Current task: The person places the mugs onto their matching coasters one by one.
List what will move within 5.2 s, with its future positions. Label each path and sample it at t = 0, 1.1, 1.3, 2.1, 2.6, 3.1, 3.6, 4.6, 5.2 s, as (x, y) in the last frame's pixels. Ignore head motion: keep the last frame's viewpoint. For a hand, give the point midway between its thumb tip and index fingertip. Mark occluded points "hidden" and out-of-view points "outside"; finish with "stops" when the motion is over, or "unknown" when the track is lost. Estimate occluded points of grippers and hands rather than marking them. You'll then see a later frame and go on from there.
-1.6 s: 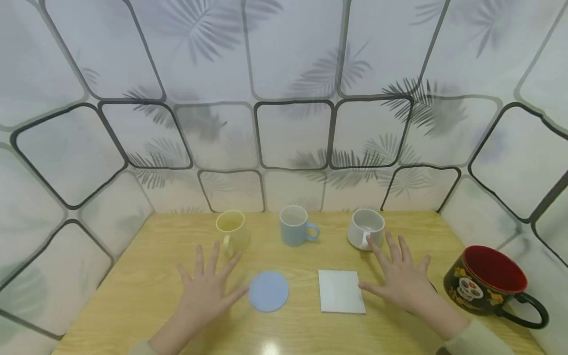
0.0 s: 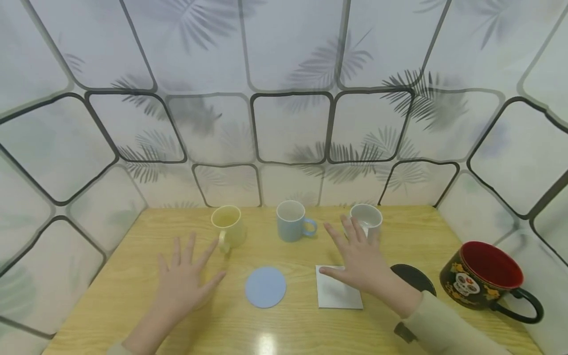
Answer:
left hand: (222, 255) (202, 254) (198, 256) (188, 266) (186, 274) (186, 286) (184, 291) stops
right hand: (322, 245) (284, 244) (279, 245) (260, 247) (255, 248) (252, 247) (244, 250) (231, 254) (221, 253)

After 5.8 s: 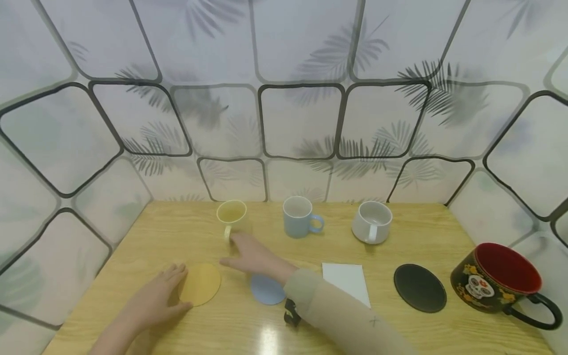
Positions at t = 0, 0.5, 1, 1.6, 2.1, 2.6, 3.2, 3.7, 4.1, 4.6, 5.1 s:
yellow mug: (233, 219) (233, 220) (232, 219) (234, 219) (232, 221) (226, 225) (220, 233) (211, 245) (202, 255) (198, 262) (197, 268)
right hand: (223, 252) (221, 244) (221, 242) (223, 245) (219, 248) (211, 252) (203, 262) (193, 276) (185, 289) (180, 297) (179, 302)

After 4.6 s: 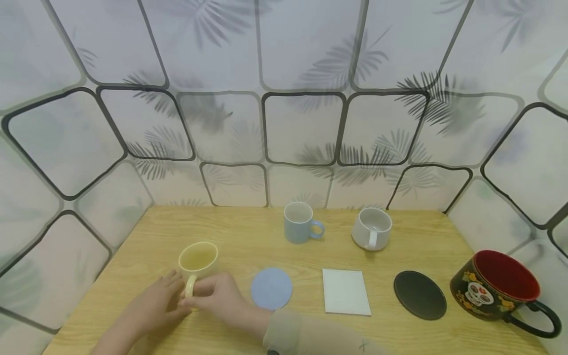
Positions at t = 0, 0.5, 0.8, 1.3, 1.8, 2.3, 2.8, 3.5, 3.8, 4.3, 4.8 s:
yellow mug: (200, 265) (198, 271) (196, 273) (191, 276) (191, 277) (190, 276) (191, 277) (192, 276) (191, 277) (192, 278) (196, 279)
left hand: (194, 296) (194, 297) (194, 295) (191, 296) (186, 297) (189, 297) (188, 297) (190, 295) (191, 295) (191, 293) (187, 287)
right hand: (181, 300) (180, 306) (178, 307) (174, 314) (171, 314) (171, 312) (172, 310) (170, 311) (171, 312) (177, 311) (189, 303)

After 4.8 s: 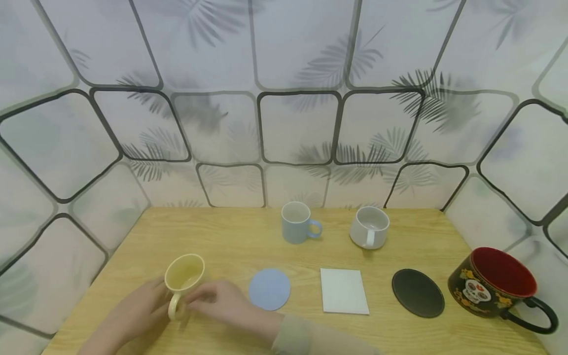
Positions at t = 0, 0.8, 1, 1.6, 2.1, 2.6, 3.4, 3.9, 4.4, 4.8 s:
left hand: (184, 289) (167, 267) (166, 262) (180, 259) (197, 258) (213, 261) (232, 270) (240, 275) (247, 282) (250, 284)
right hand: (185, 304) (217, 264) (227, 253) (250, 233) (266, 223) (283, 214) (306, 209) (313, 210) (317, 212) (320, 213)

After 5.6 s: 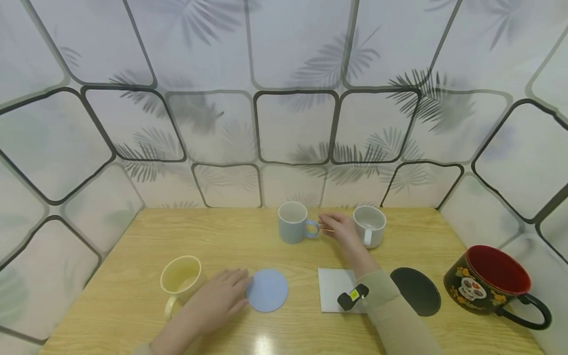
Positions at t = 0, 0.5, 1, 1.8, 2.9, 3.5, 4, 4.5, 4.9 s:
right hand: (320, 216) (319, 217) (313, 219) (308, 226) (304, 236) (300, 235) (302, 238) (304, 241) (305, 244)

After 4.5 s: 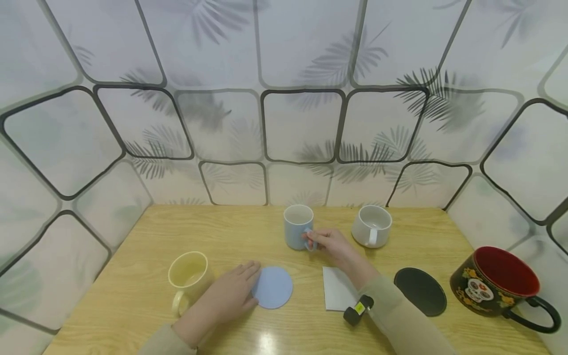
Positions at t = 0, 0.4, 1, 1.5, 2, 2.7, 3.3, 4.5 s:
light blue mug: (299, 227) (300, 230) (299, 232) (298, 237) (296, 242) (289, 252) (281, 263) (272, 273)
right hand: (309, 239) (310, 242) (304, 248) (300, 254) (296, 259) (284, 274) (273, 282) (262, 302)

